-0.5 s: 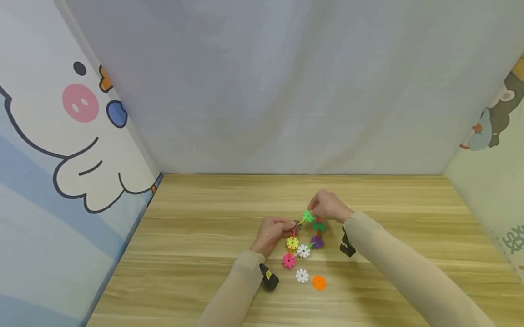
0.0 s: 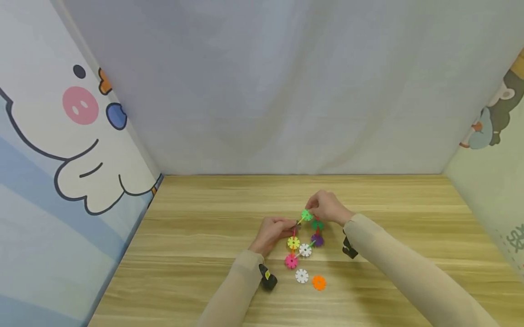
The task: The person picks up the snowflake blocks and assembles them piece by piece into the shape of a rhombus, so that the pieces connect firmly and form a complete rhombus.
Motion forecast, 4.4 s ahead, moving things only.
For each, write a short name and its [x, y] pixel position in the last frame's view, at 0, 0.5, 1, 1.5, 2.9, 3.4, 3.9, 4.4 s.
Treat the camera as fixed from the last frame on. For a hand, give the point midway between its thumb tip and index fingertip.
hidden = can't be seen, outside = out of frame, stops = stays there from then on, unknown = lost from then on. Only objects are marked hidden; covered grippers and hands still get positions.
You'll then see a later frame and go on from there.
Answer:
orange snowflake block: [319, 282] [319, 282] [319, 282] [319, 282] [319, 281] [322, 279] [318, 224] [307, 204]
right hand: [302, 208] [297, 207] [299, 205] [308, 208] [312, 274] [316, 269] [314, 218] [303, 198]

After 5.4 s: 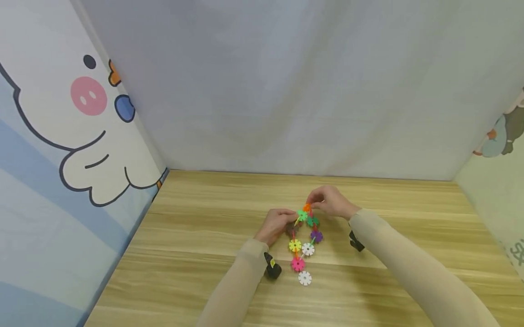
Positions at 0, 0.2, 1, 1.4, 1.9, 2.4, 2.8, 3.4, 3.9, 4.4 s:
white snowflake block: [305, 278] [305, 278] [305, 278] [305, 278] [305, 278] [304, 277] [309, 275] [321, 269] [331, 242] [324, 205]
right hand: [303, 203] [301, 202] [300, 208] [300, 207] [316, 237] [298, 269] [302, 271] [313, 264] [325, 235] [321, 201]

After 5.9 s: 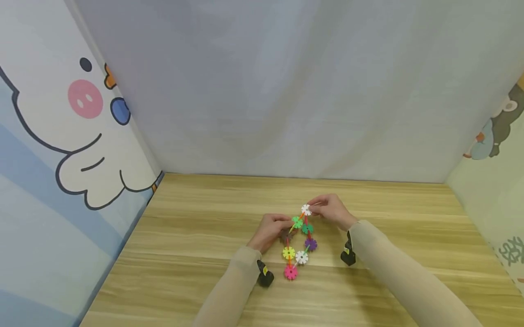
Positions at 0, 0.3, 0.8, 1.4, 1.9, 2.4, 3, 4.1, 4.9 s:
right hand: [303, 204] [303, 205] [302, 203] [302, 203] [300, 204] [296, 206] [301, 217] [302, 227] [303, 228]

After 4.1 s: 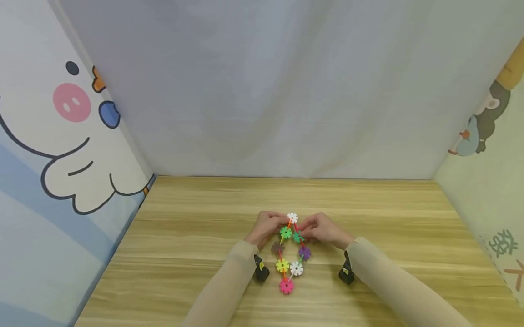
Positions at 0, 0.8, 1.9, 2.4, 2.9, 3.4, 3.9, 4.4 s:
multicolored snowflake block assembly: [291, 253] [293, 254] [295, 259] [295, 260] [295, 261] stops
left hand: [285, 216] [286, 218] [286, 224] stops

